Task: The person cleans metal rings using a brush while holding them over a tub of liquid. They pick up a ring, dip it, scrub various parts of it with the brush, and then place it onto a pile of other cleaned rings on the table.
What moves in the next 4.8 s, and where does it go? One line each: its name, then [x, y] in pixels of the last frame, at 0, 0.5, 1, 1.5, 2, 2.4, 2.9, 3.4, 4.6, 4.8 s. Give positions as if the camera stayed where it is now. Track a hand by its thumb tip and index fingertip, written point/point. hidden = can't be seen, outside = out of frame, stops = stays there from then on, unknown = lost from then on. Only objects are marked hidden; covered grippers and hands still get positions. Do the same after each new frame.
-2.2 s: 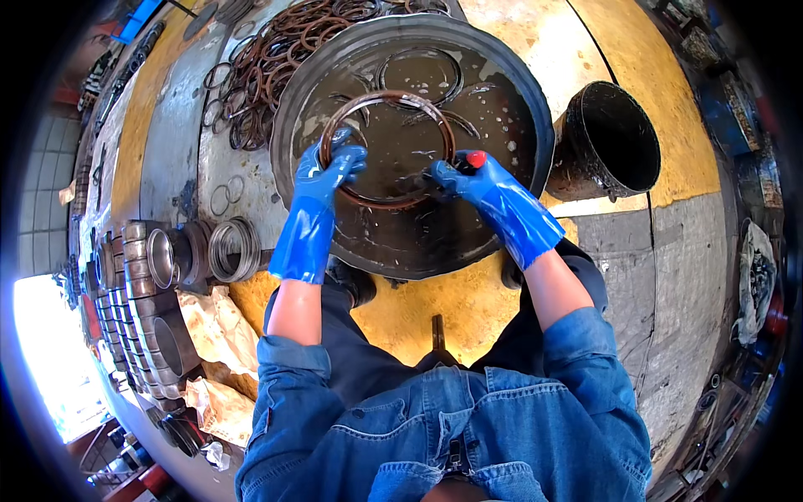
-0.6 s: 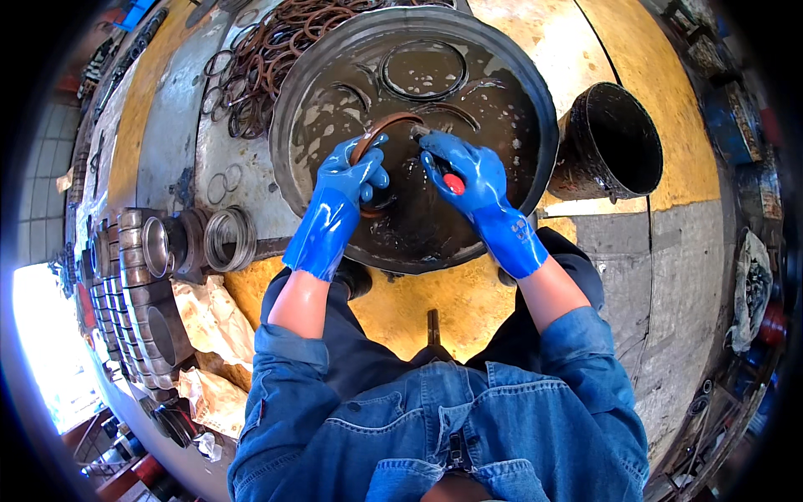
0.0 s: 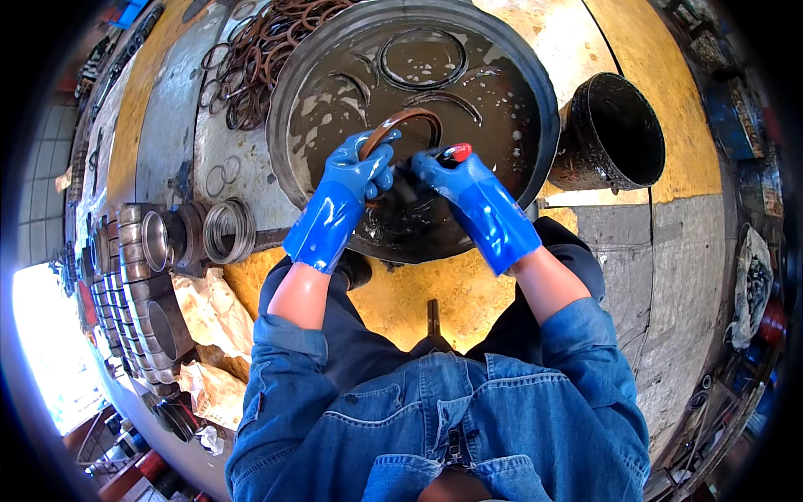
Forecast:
rusty brown metal ring: [401, 153] [405, 145] [424, 175] [403, 162] [413, 183] [398, 183] [400, 183] [405, 160] [401, 166] [395, 166]
paintbrush with red-tipped black handle: [439, 161] [431, 173] [493, 140] [443, 158] [456, 132] [402, 174] [405, 169] [459, 126] [425, 166] [431, 184]
left hand: [389, 147]/[391, 135] [390, 144]/[393, 130] [400, 161]/[425, 140] [368, 152]/[379, 151] [384, 182]/[386, 166] [377, 181]/[380, 169] [378, 182]/[380, 172] [382, 161]/[379, 151] [369, 155]/[376, 160] [365, 151]/[374, 160]
right hand: [416, 162]/[415, 160] [433, 179]/[422, 165] [477, 135]/[481, 140] [426, 154]/[428, 159] [440, 126]/[438, 135] [382, 171]/[379, 157] [388, 165]/[387, 153] [454, 124]/[448, 123] [411, 161]/[407, 169] [414, 187]/[418, 196]

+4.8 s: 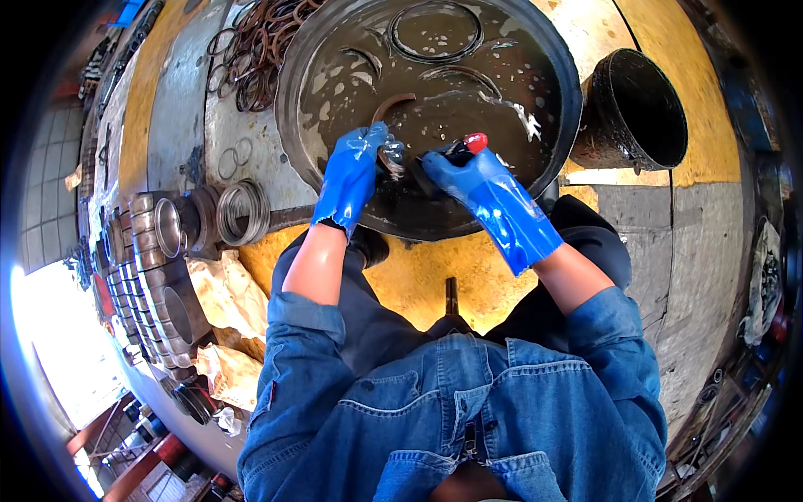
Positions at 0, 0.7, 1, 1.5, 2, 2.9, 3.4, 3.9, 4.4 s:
rusty brown metal ring: [412, 141] [409, 136] [386, 128] [389, 136] [402, 147] [407, 135] [408, 137] [410, 136] [409, 121]
paintbrush with red-tipped black handle: [449, 158] [456, 152] [458, 137] [469, 117] [447, 105] [444, 138] [452, 134] [453, 130] [443, 161]
left hand: [379, 125]/[389, 135] [380, 120]/[386, 129] [345, 108]/[353, 117] [348, 106]/[357, 120] [383, 118]/[387, 130] [393, 108]/[393, 122] [396, 110]/[394, 125] [400, 115]/[395, 124] [392, 105]/[392, 117]
right hand: [431, 161]/[436, 172] [448, 160]/[459, 161] [439, 143]/[440, 131] [454, 115]/[453, 103] [446, 118]/[440, 115] [441, 138]/[442, 128] [442, 136]/[445, 126] [444, 130]/[437, 114] [431, 156]/[426, 162]

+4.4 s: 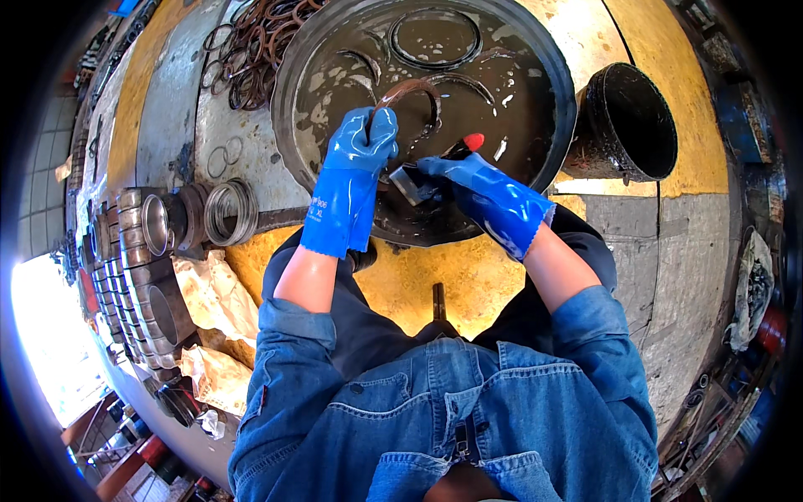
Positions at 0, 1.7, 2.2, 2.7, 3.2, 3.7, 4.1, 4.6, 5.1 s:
rusty brown metal ring: [404, 128] [368, 104] [399, 116] [383, 139] [392, 125] [394, 126] [396, 121] [396, 123] [389, 115]
paintbrush with red-tipped black handle: [435, 168] [475, 133] [464, 135] [460, 134] [439, 137] [447, 131] [435, 147] [455, 129] [434, 147]
left hand: [389, 111]/[387, 122] [340, 107]/[349, 115] [377, 114]/[351, 89] [377, 112]/[380, 120] [376, 104]/[383, 111] [378, 109]/[384, 112] [371, 107]/[380, 108] [372, 107]/[382, 109] [352, 101]/[365, 101]
right hand: [424, 163]/[419, 169] [456, 125]/[455, 135] [441, 144]/[450, 141] [457, 141]/[468, 142] [435, 138]/[430, 129] [432, 135]/[427, 126] [426, 149]/[423, 149] [445, 125]/[442, 114] [435, 132]/[427, 137]

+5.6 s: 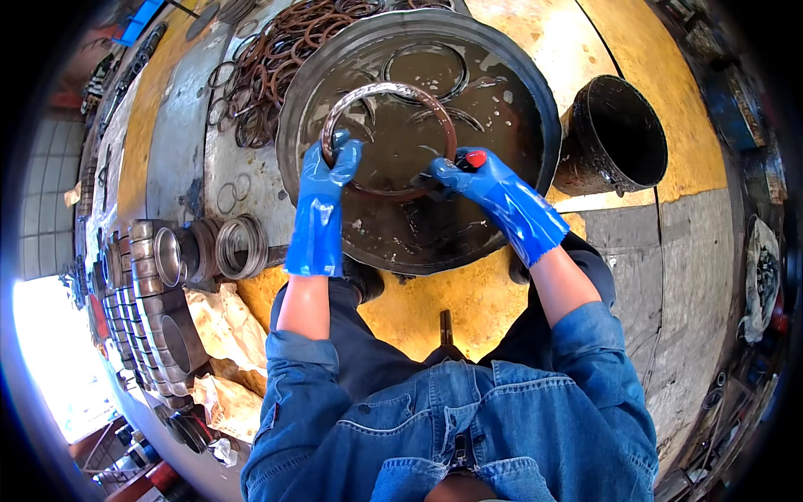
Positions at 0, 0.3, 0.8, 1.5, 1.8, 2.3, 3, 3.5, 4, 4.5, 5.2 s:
rusty brown metal ring: [389, 141] [410, 172] [380, 165] [393, 152] [393, 159] [393, 162] [403, 154] [372, 136] [395, 138] [430, 145] hidden
paintbrush with red-tipped black handle: [457, 167] [457, 175] [445, 160] [428, 188] [439, 164] [426, 192] [484, 133] [470, 162] [474, 152] [504, 153] [499, 164]
left hand: [348, 145]/[344, 134] [396, 176]/[388, 156] [367, 150]/[368, 146] [373, 146]/[377, 140] [379, 149]/[381, 143] [379, 150]/[380, 148] [392, 167]/[392, 153] [328, 142]/[339, 126] [352, 136]/[364, 128] [395, 165]/[400, 161] [363, 73]/[362, 70]
right hand: [434, 167]/[436, 173] [442, 175]/[447, 164] [437, 163]/[432, 147] [417, 184]/[413, 185] [436, 168]/[427, 150] [422, 184]/[419, 185] [479, 116]/[476, 117] [465, 150]/[462, 151] [471, 146]/[466, 152] [498, 139]/[491, 146] [488, 159]/[491, 173]

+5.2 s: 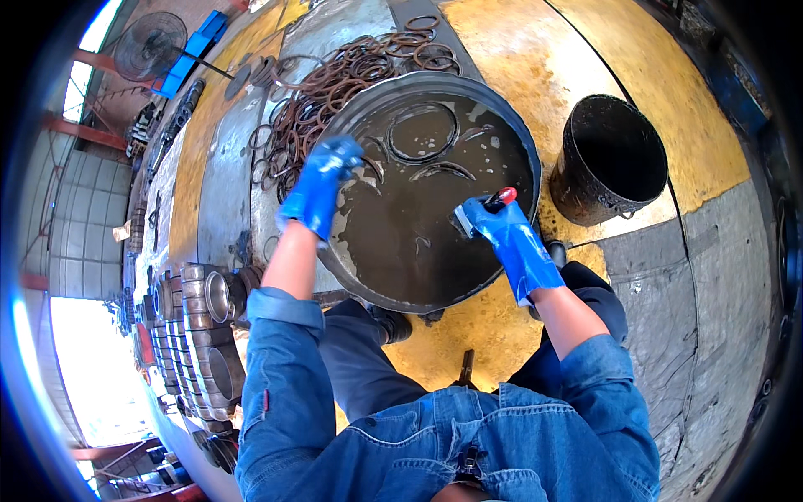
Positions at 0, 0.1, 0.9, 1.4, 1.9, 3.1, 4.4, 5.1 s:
paintbrush with red-tipped black handle: [484, 210] [473, 216] [463, 227] [460, 205] [429, 202] [420, 212] [443, 204] [410, 274]
rusty brown metal ring: [443, 176] [443, 176] [432, 179] [395, 234] [415, 246] [408, 245] stops
left hand: [358, 145]/[359, 140] [386, 174]/[379, 167] [411, 172]/[403, 165] [375, 223]/[375, 226] [395, 239]/[395, 231] [379, 232]/[386, 227] [379, 220]/[393, 230] [388, 225]/[395, 231]
right hand: [472, 206]/[478, 219] [464, 214]/[471, 225] [454, 231]/[461, 233] [452, 208]/[460, 211] [410, 203]/[408, 203] [401, 214]/[401, 213] [431, 209]/[433, 207] [409, 287]/[401, 277]

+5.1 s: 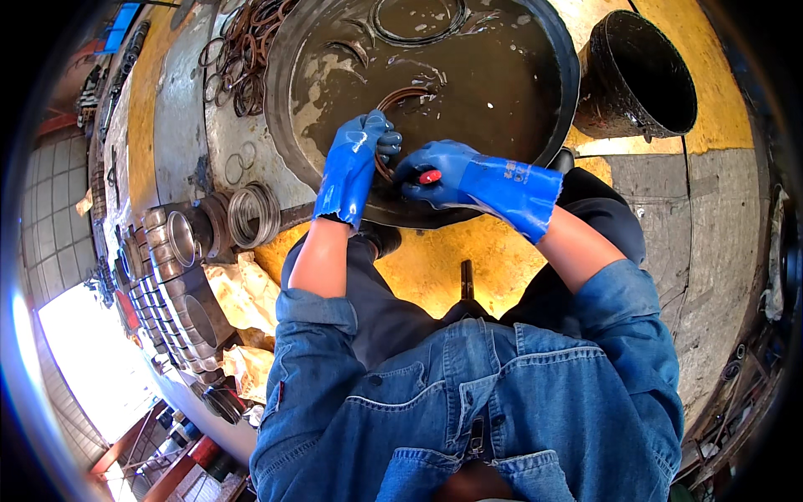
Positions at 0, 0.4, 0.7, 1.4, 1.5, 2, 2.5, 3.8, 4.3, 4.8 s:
paintbrush with red-tipped black handle: [414, 177] [454, 119] [427, 139] [455, 88] [447, 83] [441, 145] [451, 110] [444, 98] [457, 95] [476, 81]
rusty brown metal ring: [412, 136] [383, 110] [365, 96] [377, 130] [385, 127] [385, 114] hidden hidden [395, 116] [401, 121]
left hand: [383, 117]/[390, 124] [342, 94]/[350, 101] [316, 92]/[327, 98] [344, 99]/[353, 111] [349, 97]/[358, 110] [363, 91]/[370, 103] unknown
right hand: [413, 192]/[402, 180] [446, 129]/[449, 127] [414, 144]/[411, 134] [436, 87]/[434, 81] [430, 85]/[428, 75] [428, 139]/[433, 150] [441, 116]/[445, 115] [431, 101]/[430, 92] [435, 100]/[435, 101] [458, 65]/[456, 71]

